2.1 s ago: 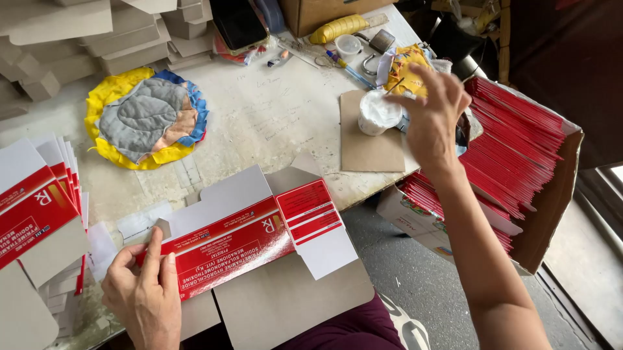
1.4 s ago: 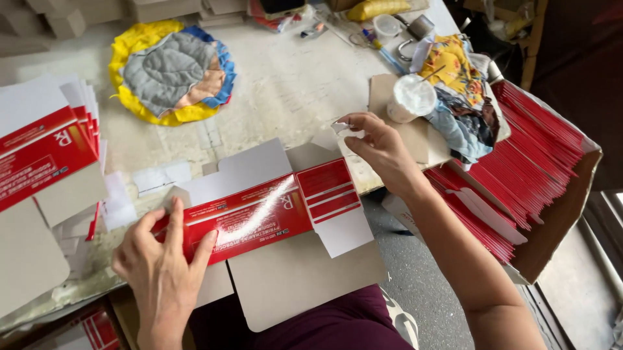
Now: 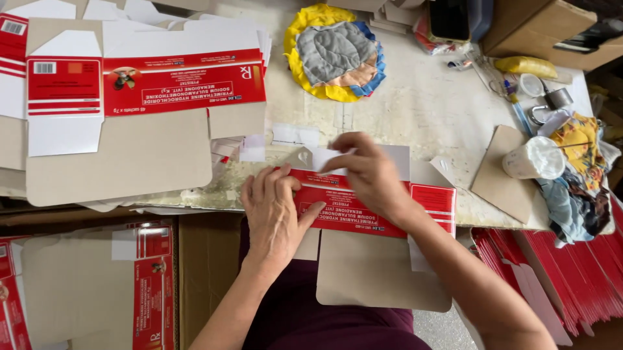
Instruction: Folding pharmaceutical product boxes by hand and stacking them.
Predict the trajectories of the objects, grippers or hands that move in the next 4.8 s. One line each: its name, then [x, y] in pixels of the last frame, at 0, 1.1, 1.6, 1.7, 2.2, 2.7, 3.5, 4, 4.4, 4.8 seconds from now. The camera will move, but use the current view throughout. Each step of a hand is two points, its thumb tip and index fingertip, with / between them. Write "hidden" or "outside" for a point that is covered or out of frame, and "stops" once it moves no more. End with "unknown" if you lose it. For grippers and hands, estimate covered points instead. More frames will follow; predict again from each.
red and white medicine carton: [360, 222] [364, 241] [379, 246] [383, 247] [359, 237] [349, 205] [346, 207] [348, 205] [347, 205] [408, 248]
red and white medicine carton: [136, 105] [136, 105] [136, 105] [136, 105] [136, 105] [136, 105] [139, 99] [155, 99] [165, 105] [381, 144]
left hand: [323, 206]/[295, 186] [360, 225]/[356, 220] [382, 216]/[368, 217] [388, 216]/[378, 206] [339, 199]/[330, 210] [327, 159]/[348, 158] [339, 183]/[341, 164] [341, 181]/[338, 162] [341, 178]/[338, 160] [310, 166]/[316, 134]
right hand: [352, 171]/[325, 168] [384, 182]/[388, 104] [341, 186]/[322, 111] [360, 170]/[327, 109] [456, 184]/[449, 136] [401, 146]/[424, 108] [247, 80]/[284, 9] [258, 71]/outside [271, 78]/[296, 7] [546, 110]/[618, 22]

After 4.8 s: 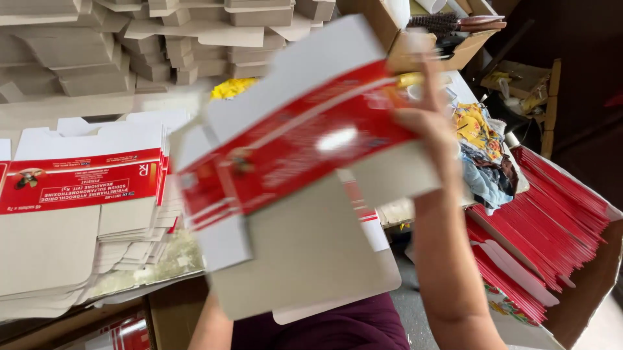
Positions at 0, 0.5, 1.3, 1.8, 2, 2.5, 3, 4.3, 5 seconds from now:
red and white medicine carton: [365, 258] [224, 228] stops
red and white medicine carton: [302, 175] [359, 226] [295, 237] [299, 234] [303, 236] [303, 238] [304, 237] [304, 249] [328, 255]
left hand: [260, 210]/[258, 181] [268, 203]/[265, 176] [223, 208]/[211, 190] [230, 215]/[190, 174] [255, 226]/[234, 201] [286, 250]/[242, 207] [283, 254]/[243, 209] [287, 190]/[285, 147] [323, 231]/[313, 237]
right hand: [401, 118]/[426, 49] [438, 191]/[456, 86] [333, 195]/[353, 152] [333, 200]/[347, 154] [331, 201]/[348, 151] [352, 187]/[372, 143] [393, 174]/[367, 165] [363, 194]/[405, 152] [308, 212]/[273, 144]

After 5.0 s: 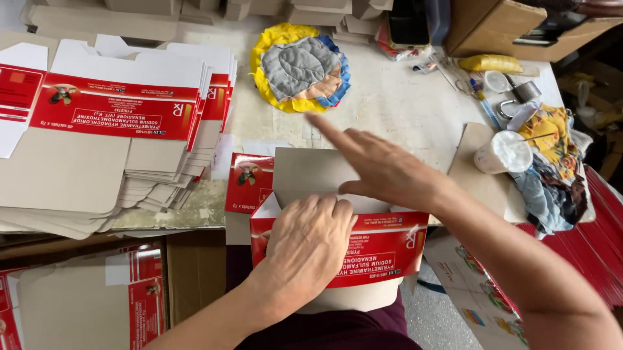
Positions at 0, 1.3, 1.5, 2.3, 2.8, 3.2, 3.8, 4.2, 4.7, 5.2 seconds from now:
red and white medicine carton: [352, 245] [333, 213] [310, 215] [329, 233] [370, 236] [298, 237] stops
red and white medicine carton: [88, 131] [88, 131] [88, 131] [121, 137] [249, 173] [406, 193] [333, 205] [312, 224] stops
left hand: [352, 220]/[339, 223] [309, 169]/[305, 153] [315, 182]/[315, 158] [314, 189]/[317, 158] [303, 171]/[300, 145] [264, 159]/[260, 125] [242, 165]/[263, 140] [209, 173]/[253, 171] [247, 187]/[214, 139] [305, 230]/[255, 174]
right hand: [338, 194]/[315, 112] [370, 159]/[375, 121] [365, 161]/[378, 113] [209, 154]/[180, 123] [348, 142]/[387, 84] [547, 164]/[617, 35] [413, 184]/[443, 107] [386, 163]/[425, 116] [360, 182]/[388, 134] [432, 146]/[516, 109]

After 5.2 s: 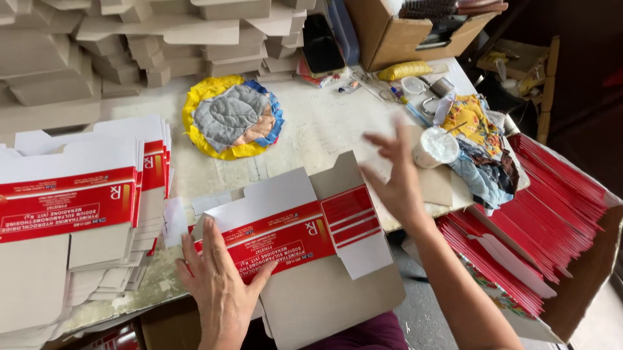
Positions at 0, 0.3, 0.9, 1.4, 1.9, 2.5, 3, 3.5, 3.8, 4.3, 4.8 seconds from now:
red and white medicine carton: [287, 255] [298, 253] [299, 256] [299, 256] [298, 254] [300, 255] [289, 262] [290, 271] [299, 279] [315, 274] [296, 257]
left hand: [274, 265]/[208, 225] [281, 259]/[206, 224] [282, 263]/[227, 224] [283, 265]/[226, 225] [282, 264]/[227, 226] [283, 260]/[236, 248] [282, 266]/[224, 242] [269, 196]/[270, 186] [292, 244]/[279, 239] [313, 237]/[297, 233] [265, 219]/[258, 221]
right hand: [366, 156]/[425, 108] [340, 198]/[356, 142] [465, 174]/[446, 160] [468, 168]/[446, 153] [388, 175]/[370, 173] [283, 215]/[251, 205] [330, 200]/[322, 166] [362, 205]/[401, 154] [328, 252]/[310, 184] [293, 213]/[252, 158] [328, 198]/[333, 154]

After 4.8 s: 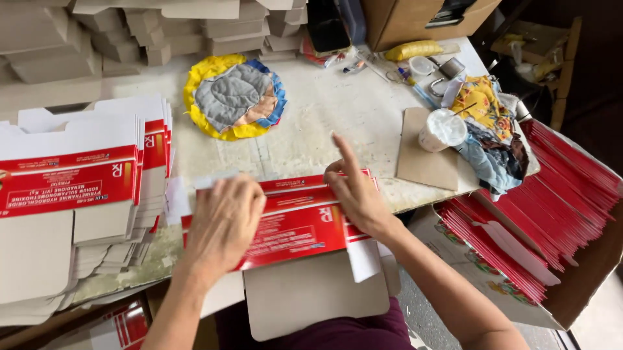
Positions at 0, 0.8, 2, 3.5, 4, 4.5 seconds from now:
red and white medicine carton: [292, 238] [292, 244] [366, 253] stops
red and white medicine carton: [49, 204] [49, 204] [251, 249] [295, 246] [281, 234] [290, 231]
left hand: [262, 200]/[256, 202] [282, 198]/[267, 182] [248, 230]/[250, 226] [180, 214]/[198, 195] [228, 218]/[174, 181] [253, 227]/[215, 189]
right hand: [327, 181]/[334, 135] [253, 189]/[224, 126] [332, 164]/[353, 92] [329, 169]/[357, 108] [320, 184]/[356, 122] [338, 199]/[377, 134]

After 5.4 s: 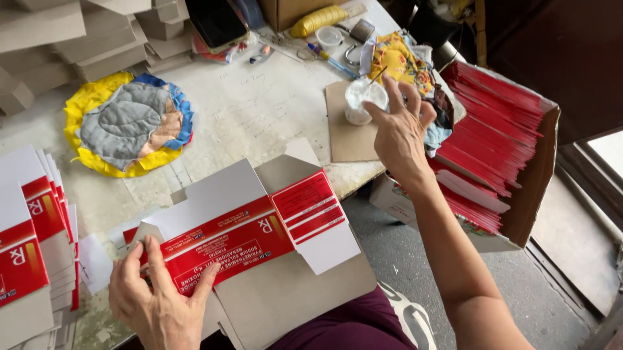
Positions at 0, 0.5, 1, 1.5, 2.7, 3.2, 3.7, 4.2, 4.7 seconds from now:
red and white medicine carton: [251, 253] [249, 255] [246, 252] [241, 254] [241, 302] [251, 291] [228, 263] [242, 239] [225, 238]
left hand: [216, 269]/[151, 240] [215, 266]/[149, 242] [216, 261]/[148, 246] [214, 259]/[151, 265] [238, 274]/[213, 278] [229, 270]/[209, 263] [181, 233]/[165, 218] [192, 216]/[182, 193] [176, 221]/[165, 200]
right hand: [392, 121]/[370, 106] [317, 150]/[300, 143] [331, 155]/[323, 150] [177, 225]/[135, 231] [278, 259]/[236, 194] [234, 230]/[187, 183] [260, 181]/[233, 151] [116, 213]/[66, 153] [14, 230]/outside

